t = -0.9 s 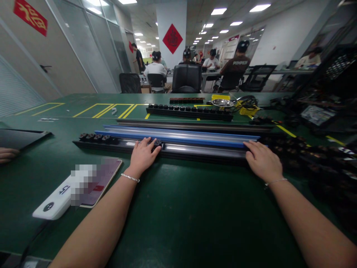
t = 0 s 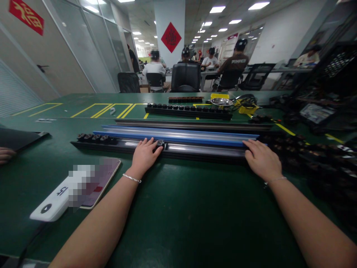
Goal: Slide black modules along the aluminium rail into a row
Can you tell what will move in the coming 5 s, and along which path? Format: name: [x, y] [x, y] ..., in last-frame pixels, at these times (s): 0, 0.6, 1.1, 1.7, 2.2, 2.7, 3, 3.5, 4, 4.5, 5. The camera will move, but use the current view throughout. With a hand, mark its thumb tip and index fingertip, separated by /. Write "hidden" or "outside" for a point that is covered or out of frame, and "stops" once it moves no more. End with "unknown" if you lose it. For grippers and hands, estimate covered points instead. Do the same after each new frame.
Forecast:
black socket module: [160, 144] [161, 145] [161, 145] [164, 145] [166, 144] [167, 145] [167, 145] [169, 145] [171, 145] [173, 145] [174, 144]
left hand: [161, 148]/[158, 143] [161, 147]/[158, 143] [162, 147]/[160, 145] [163, 149]/[162, 145] [165, 150]/[163, 145] [166, 150]/[164, 143] [165, 150]/[165, 146] [165, 150]/[163, 142] stops
right hand: [247, 150]/[242, 142] [247, 151]/[242, 142] [247, 150]/[242, 142] [247, 150]/[243, 142] [247, 150]/[243, 142] [193, 149]/[190, 142] [165, 144]/[167, 140] [168, 145]/[169, 142] [169, 145]/[170, 142] stops

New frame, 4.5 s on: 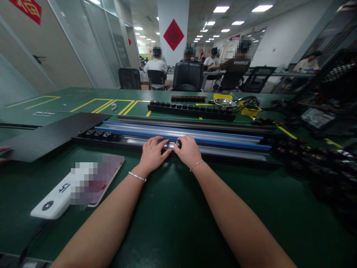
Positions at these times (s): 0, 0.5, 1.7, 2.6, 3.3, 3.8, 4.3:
black socket module: [178, 144] [179, 143] [185, 145] [188, 145] [190, 145] [193, 145] [195, 146]
right hand: [176, 144]/[176, 141] [177, 144]/[177, 143] [183, 146]/[183, 142] [186, 146]/[185, 144] [188, 147]/[187, 144] [190, 147]/[189, 144] [192, 148]/[191, 144]

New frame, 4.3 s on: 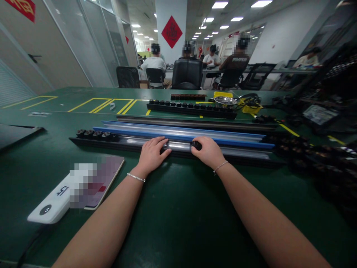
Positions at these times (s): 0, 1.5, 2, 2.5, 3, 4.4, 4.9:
black socket module: [196, 145] [202, 146] [205, 146] [207, 147] [208, 148] [218, 148] [220, 148]
right hand: [194, 147]/[192, 143] [200, 147]/[198, 144] [201, 148]/[199, 144] [203, 148]/[201, 144] [205, 148]/[203, 144] [214, 149]/[212, 145] [216, 149]/[214, 144]

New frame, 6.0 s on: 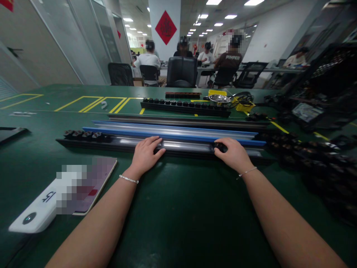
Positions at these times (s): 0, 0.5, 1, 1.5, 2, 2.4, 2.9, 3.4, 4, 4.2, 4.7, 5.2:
black socket module: [220, 147] [222, 147] [227, 147] [229, 148] [231, 148] [233, 148] [236, 148] [238, 148] [242, 149] [242, 149] [245, 150] [247, 149]
right hand: [216, 148]/[214, 143] [218, 149]/[216, 144] [221, 149]/[220, 145] [224, 149]/[222, 145] [226, 149]/[224, 145] [229, 149]/[227, 145] [232, 150]/[230, 146] [234, 150]/[232, 146] [237, 151]/[234, 146] [237, 151]/[235, 146] [240, 151]/[237, 146] [242, 151]/[240, 147]

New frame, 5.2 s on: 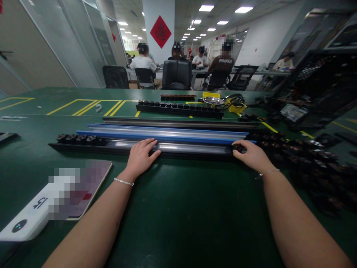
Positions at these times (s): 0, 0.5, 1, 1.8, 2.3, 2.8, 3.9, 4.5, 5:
black socket module: [239, 149] [242, 149] [245, 150] [251, 150] [255, 150] [259, 150] [277, 150] hidden hidden
black socket module: [100, 141] [100, 141] [100, 141] [100, 141] [100, 141] [100, 141] [100, 141] [96, 143] [93, 144]
left hand: [159, 151]/[158, 141] [159, 151]/[158, 141] [159, 151]/[158, 141] [159, 151]/[157, 142] [159, 150]/[157, 141] [159, 151]/[157, 141] [160, 151]/[165, 146] [136, 140]/[126, 129] [102, 140]/[97, 137]
right hand: [234, 151]/[232, 147] [238, 151]/[235, 146] [240, 151]/[238, 147] [246, 152]/[244, 147] [250, 152]/[247, 147] [254, 152]/[252, 147] [270, 151]/[273, 143] [219, 148]/[216, 140] [206, 155]/[204, 144]

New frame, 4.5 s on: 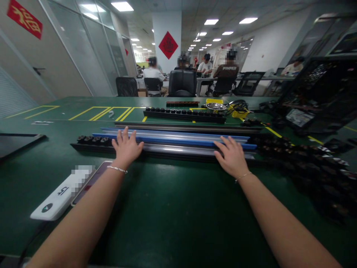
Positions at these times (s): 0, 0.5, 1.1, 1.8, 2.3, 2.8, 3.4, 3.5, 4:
black socket module: [109, 143] [107, 144] [112, 145] [119, 146] [124, 145] [126, 145] [128, 144] stops
left hand: [143, 142]/[134, 132] [114, 141]/[110, 139] [117, 141]/[112, 137] [124, 144]/[116, 139] [126, 144]/[113, 138] [128, 142]/[119, 138] [131, 141]/[124, 138] stops
right hand: [218, 151]/[216, 143] [206, 157]/[205, 147] [206, 157]/[205, 147] unknown

